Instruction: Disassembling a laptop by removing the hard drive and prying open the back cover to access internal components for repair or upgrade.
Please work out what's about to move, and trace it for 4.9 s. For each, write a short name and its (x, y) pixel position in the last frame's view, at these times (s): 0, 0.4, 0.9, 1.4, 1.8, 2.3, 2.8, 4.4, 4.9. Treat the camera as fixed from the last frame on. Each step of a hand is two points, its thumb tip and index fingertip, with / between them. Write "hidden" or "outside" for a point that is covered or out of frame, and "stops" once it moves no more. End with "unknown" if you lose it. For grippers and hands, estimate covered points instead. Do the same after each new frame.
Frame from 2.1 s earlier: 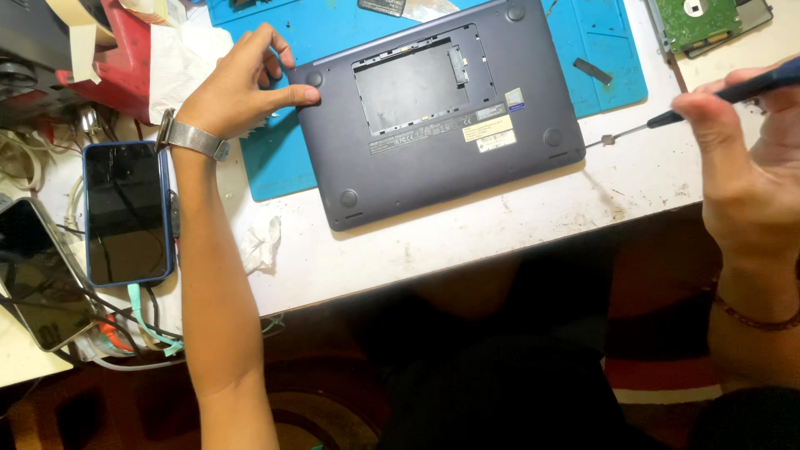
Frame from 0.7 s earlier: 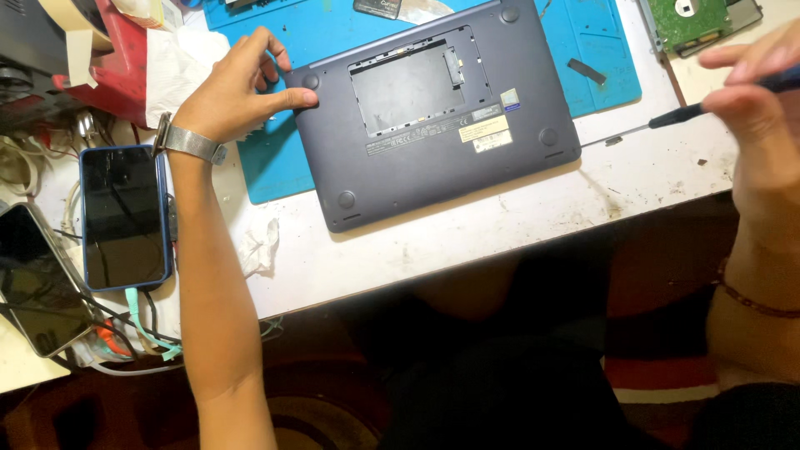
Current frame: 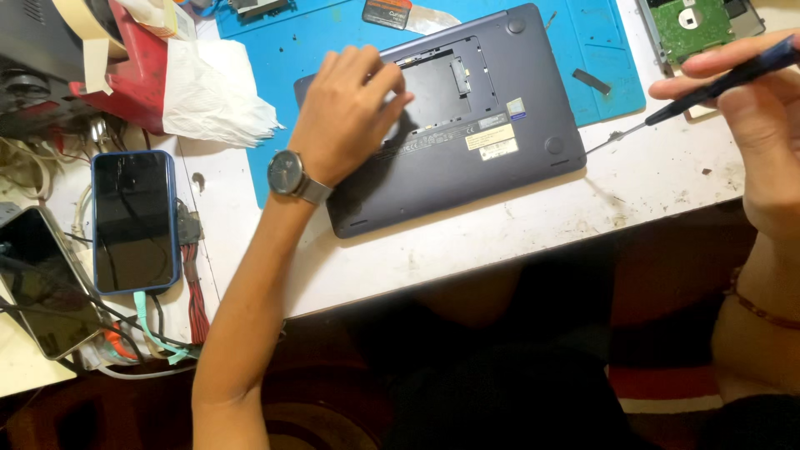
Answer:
dark-handled screwdriver: (694, 98) (687, 47) (640, 28) (728, 31) (648, 55) (626, 62) (619, 81) stops
left hand: (408, 94)/(389, 89) (466, 144)/(462, 121) (437, 105)/(427, 109) (263, 36)/(258, 30) (280, 42)/(274, 38) (284, 29)/(272, 33) (294, 33)/(275, 30) (296, 39)/(272, 36) (295, 39)/(272, 38)
right hand: (726, 74)/(706, 61) outside (734, 3)/outside outside (664, 87)/(705, 78) (599, 120)/(616, 96) outside unknown

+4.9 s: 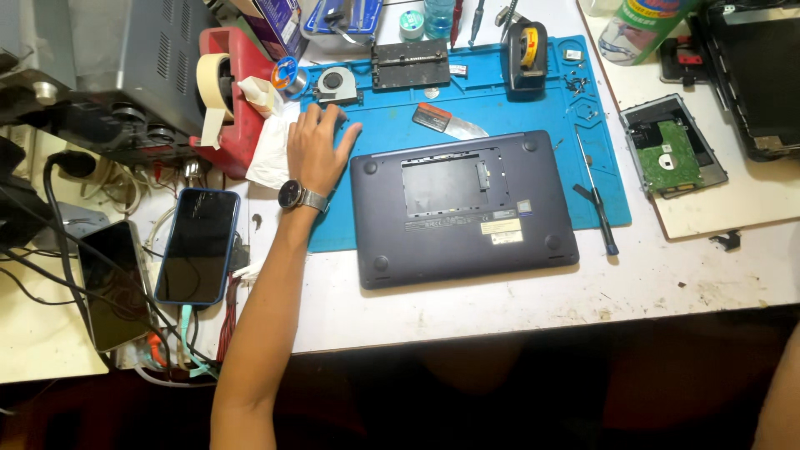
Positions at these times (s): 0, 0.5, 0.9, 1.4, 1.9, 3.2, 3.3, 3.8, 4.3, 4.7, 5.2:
flat blue case: (344, 15) (344, 15) (344, 15) (353, 5) (369, 5) (360, 5) (362, 5) outside outside outside outside

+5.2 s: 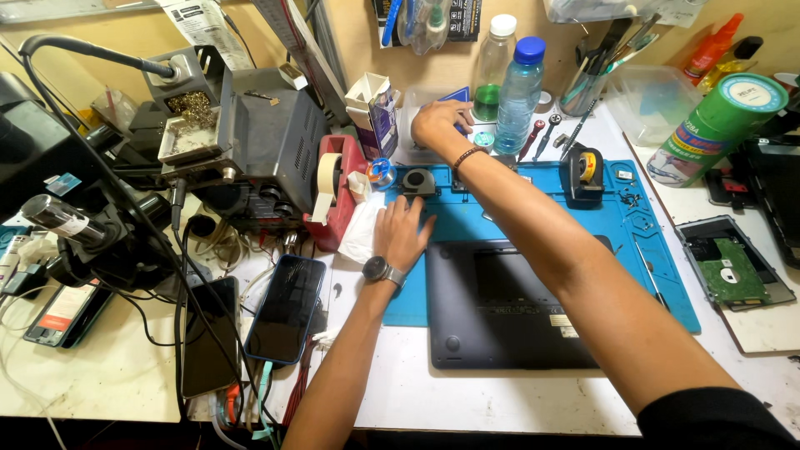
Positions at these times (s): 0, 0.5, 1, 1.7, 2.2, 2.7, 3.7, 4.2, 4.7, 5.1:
dark blue laptop: (524, 304) (524, 304) (524, 304) (524, 304) (524, 304) (524, 304) (532, 272) (532, 246) (527, 240) (535, 238)
laptop back cover: (524, 306) (524, 306) (524, 306) (524, 306) (524, 306) (524, 306) (532, 277) (532, 255) (532, 252) (534, 246)
flat metal pry tool: hidden hidden hidden hidden hidden (662, 289) (662, 300) (644, 279) (652, 286) (739, 243)
flat blue case: (452, 103) (448, 105) (443, 112) (434, 121) (441, 126) stops
left hand: (435, 217)/(421, 203) (434, 216)/(421, 203) (433, 217)/(420, 206) (432, 214)/(420, 205) (430, 213)/(418, 206) (419, 216)/(413, 211) (454, 222)/(440, 217) (462, 210)/(446, 195) (574, 221)/(585, 200) (579, 229)/(587, 214)
right hand: (435, 122)/(451, 110) (437, 144)/(448, 110) (435, 130)/(449, 111) (453, 98)/(451, 90) (460, 102)/(470, 92) (650, 282)/(637, 271) (607, 311)/(638, 294) (594, 293)/(625, 283) (602, 287)/(628, 276) (744, 258)/(708, 238)

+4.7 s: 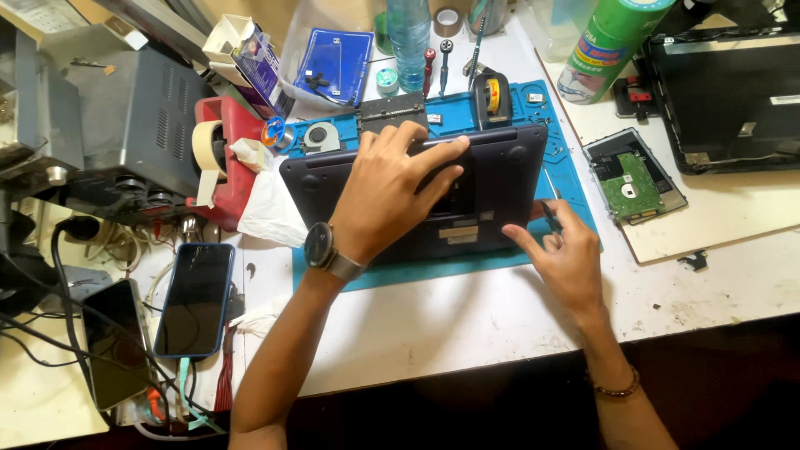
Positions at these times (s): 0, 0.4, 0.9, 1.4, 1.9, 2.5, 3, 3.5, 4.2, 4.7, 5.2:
dark blue laptop: (419, 194) (408, 197) (407, 202) (409, 207) stops
laptop back cover: (425, 206) (408, 206) (407, 211) (407, 219) stops
flat metal pry tool: (552, 220) (623, 166) (622, 132) (622, 160) (621, 183) (587, 191) (610, 136) (560, 103) (565, 106) (581, 113) (575, 106)
left hand: (457, 169)/(466, 143) (458, 179)/(463, 161) (467, 187)/(466, 155) (541, 177)/(511, 163) (539, 174)/(514, 154) (536, 178)/(514, 161) (537, 185)/(514, 167) (517, 186)/(520, 166) (511, 183)/(509, 185) (515, 185)/(507, 182) (518, 186)/(529, 164)
right hand: (506, 228)/(531, 212) (628, 183)/(598, 165) (581, 136)/(614, 123) (570, 151)/(571, 149) (565, 155)/(564, 153) (569, 155)/(549, 158) (557, 145)/(554, 148) (549, 151)/(550, 142) (560, 140)/(546, 140) (563, 148)/(559, 136) (566, 149)/(555, 143)

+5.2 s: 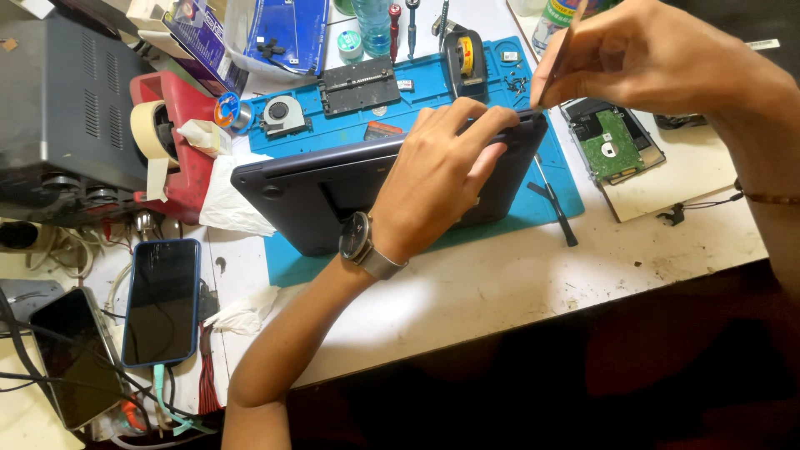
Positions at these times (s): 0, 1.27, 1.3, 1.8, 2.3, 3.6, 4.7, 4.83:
dark blue laptop: (385, 184) (388, 185) (388, 184) (392, 187) (393, 193) (409, 171) (392, 148) (388, 159)
laptop back cover: (378, 196) (376, 196) (376, 195) (386, 199) (388, 204) (414, 198) (415, 208) (436, 221)
flat metal pry tool: (561, 53) (531, 169) stops
left hand: (501, 148)/(512, 122) (500, 158)/(519, 130) (500, 158)/(520, 129) (502, 161)/(523, 134) (518, 180)/(524, 154) (387, 155)/(348, 161) (301, 134)/(312, 129) (301, 128)/(312, 125)
right hand: (550, 104)/(538, 97) (535, 173)/(538, 155) (529, 186)/(534, 164) (513, 201)/(532, 164) (514, 194)/(539, 176) (509, 185)/(536, 171) (531, 195)/(549, 175) (559, 196)/(577, 178)

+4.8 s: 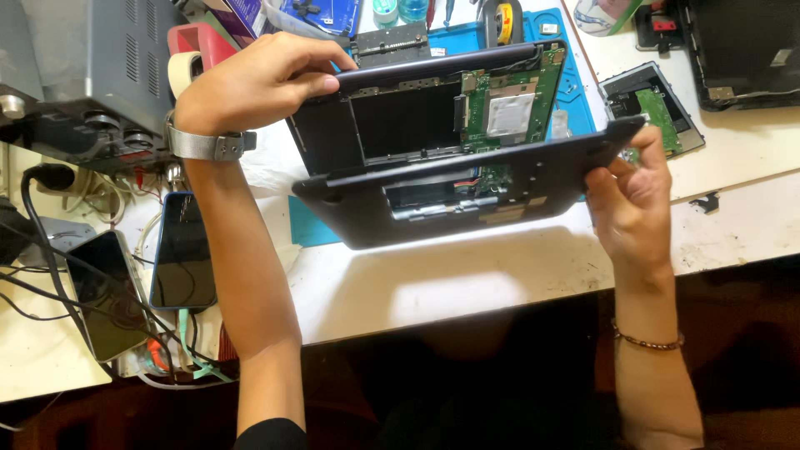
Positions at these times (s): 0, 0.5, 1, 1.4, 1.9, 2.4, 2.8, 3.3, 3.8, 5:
dark blue laptop: (422, 122) (417, 131) (429, 123) (427, 117) (428, 122) (430, 120) (431, 125) (431, 127) (429, 125) (428, 139)
laptop back cover: (465, 190) (548, 180) (647, 168) (741, 157) outside outside outside outside outside outside
left hand: (339, 83)/(350, 82) (334, 73)/(347, 76) (341, 67)/(354, 77) (340, 67)/(358, 67) (342, 71)/(359, 72) (342, 69)/(360, 70) (343, 69)/(360, 68) (346, 66)/(361, 64) (346, 68)/(363, 66) (302, 84)/(307, 54)

